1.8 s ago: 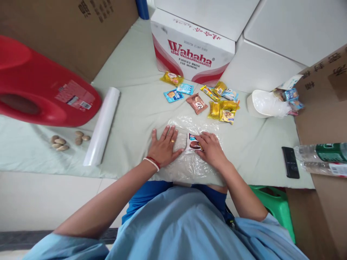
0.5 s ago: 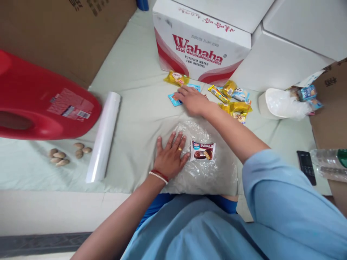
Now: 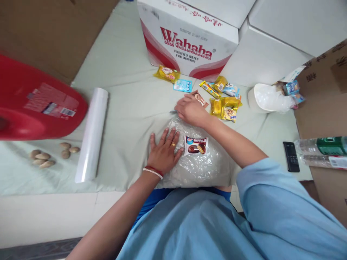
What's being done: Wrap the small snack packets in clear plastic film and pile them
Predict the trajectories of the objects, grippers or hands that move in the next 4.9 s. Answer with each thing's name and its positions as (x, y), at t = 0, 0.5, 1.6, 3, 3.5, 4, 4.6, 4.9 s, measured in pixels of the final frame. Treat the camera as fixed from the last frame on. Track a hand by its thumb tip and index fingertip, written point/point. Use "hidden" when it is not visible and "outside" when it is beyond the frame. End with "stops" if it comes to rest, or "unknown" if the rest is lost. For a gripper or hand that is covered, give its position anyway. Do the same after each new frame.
blue cracker packet: (183, 119) (199, 146) (198, 144) (198, 142) (200, 144) (199, 143) stops
left hand: (182, 148)/(180, 133) (182, 148)/(180, 133) (182, 148)/(180, 133) (182, 147)/(180, 133) (177, 145)/(175, 130) (174, 146)/(171, 130) (171, 151)/(169, 136) (170, 151)/(168, 136)
right hand: (178, 114)/(178, 113) (194, 157)/(190, 149) (199, 150)/(192, 140) (198, 151)/(191, 139) (199, 154)/(194, 139) (197, 155)/(192, 140) stops

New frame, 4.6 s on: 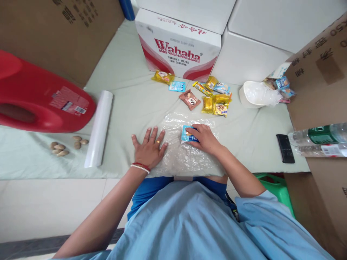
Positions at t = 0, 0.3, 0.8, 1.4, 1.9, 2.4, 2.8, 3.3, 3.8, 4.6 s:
clear plastic film sheet: (187, 146) (187, 146) (189, 145) (189, 135) (185, 131) (186, 128) (187, 127) (184, 133) (192, 138) (187, 136)
left hand: (166, 143)/(165, 130) (164, 143)/(163, 130) (165, 178)/(169, 169) (160, 144)/(159, 145) (153, 116)/(151, 114) (190, 140)/(196, 138) (189, 138)/(195, 132) (189, 140)/(194, 139) (175, 133)/(179, 125) (182, 145)/(181, 139)
right hand: (188, 142)/(185, 130) (188, 144)/(184, 132) (210, 170)/(205, 162) (215, 141)/(213, 143) (210, 129)/(210, 131) (193, 118)/(190, 113) (191, 114)/(191, 115) (192, 134)/(189, 135) (192, 143)/(186, 144) (191, 143)/(187, 131)

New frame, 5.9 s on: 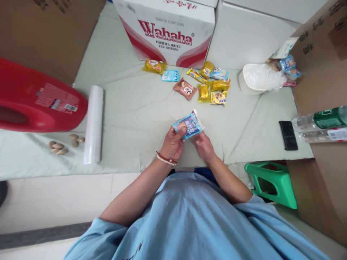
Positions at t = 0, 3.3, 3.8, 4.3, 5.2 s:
blue cracker packet: (188, 126) (278, 61) stops
clear plastic film sheet: (188, 126) (278, 61) stops
clear plastic film sheet: hidden (236, 77) (244, 72) (242, 51) (200, 111)

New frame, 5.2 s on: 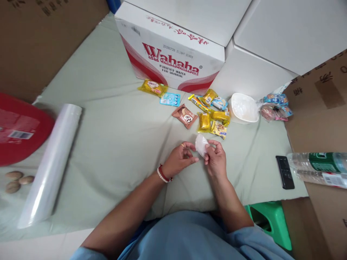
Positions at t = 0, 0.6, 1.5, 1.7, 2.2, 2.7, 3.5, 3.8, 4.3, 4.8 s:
clear plastic film sheet: (202, 146) (194, 149) (204, 150) (197, 149) (201, 147) (194, 141) (198, 146) (198, 146) (198, 150) (206, 152)
left hand: (200, 158)/(194, 150) (191, 149)/(186, 152) (195, 152)/(194, 153) (183, 140)/(180, 141) (187, 144)/(181, 142) (183, 140)/(180, 143) (191, 149)/(187, 149) (186, 146)/(181, 147) (194, 154)/(189, 144) (185, 142)/(179, 146)
right hand: (205, 144)/(208, 143) (202, 152)/(201, 153) (213, 151)/(214, 154) (219, 152)/(220, 155) (225, 146)/(223, 144) (185, 155)/(181, 153) (200, 149)/(201, 150) (207, 149)/(208, 149) (205, 158)/(204, 158) (226, 157)/(226, 157)

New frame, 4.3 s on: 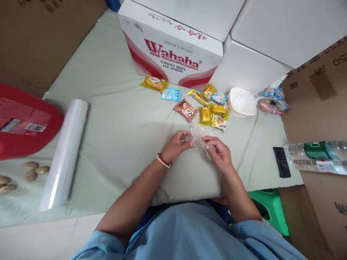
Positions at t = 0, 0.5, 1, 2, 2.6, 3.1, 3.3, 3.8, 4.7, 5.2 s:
clear plastic film sheet: (200, 140) (207, 142) (209, 146) (203, 158) (196, 152) (190, 159) (193, 152) (188, 145) (189, 146) (191, 142)
left hand: (195, 144)/(190, 136) (187, 132)/(181, 137) (199, 149)/(196, 127) (182, 142)/(180, 148) (162, 158)/(160, 160) (173, 152)/(168, 159) (172, 153)/(163, 158) (158, 150)/(162, 136) (181, 143)/(181, 142) (163, 161)/(164, 162)
right hand: (206, 147)/(205, 147) (225, 146)/(226, 147) (235, 149)/(235, 150) (213, 169)/(222, 151) (217, 151)/(214, 153) (215, 159)/(214, 158) (222, 157)/(221, 155) (215, 150)/(216, 149) (193, 139)/(193, 128) (226, 163)/(224, 160)

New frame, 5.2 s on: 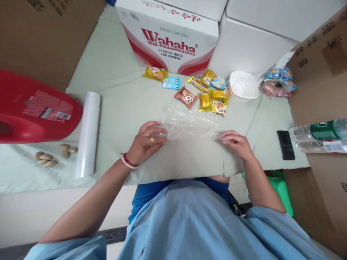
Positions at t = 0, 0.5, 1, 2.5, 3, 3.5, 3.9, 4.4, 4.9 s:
light blue cracker packet: (172, 83) (172, 83) (172, 83) (172, 83) (171, 84) (191, 140) (193, 144) (188, 140) (187, 140)
brown snack packet: (186, 97) (186, 97) (186, 97) (187, 139) (184, 141) (184, 141) (184, 141) (184, 141) hidden
clear plastic film sheet: (190, 125) (190, 146) stops
left hand: (165, 141)/(167, 143) (157, 156)/(159, 158) (171, 147)/(174, 141) (172, 139)/(170, 124) unknown
right hand: (223, 143)/(222, 141) (232, 148)/(224, 151) (168, 166)/(163, 159) (187, 144)/(184, 136) (173, 88)/(175, 86) (194, 135)/(190, 136) (190, 154)/(185, 139) (187, 149)/(182, 138) (187, 152)/(182, 137)

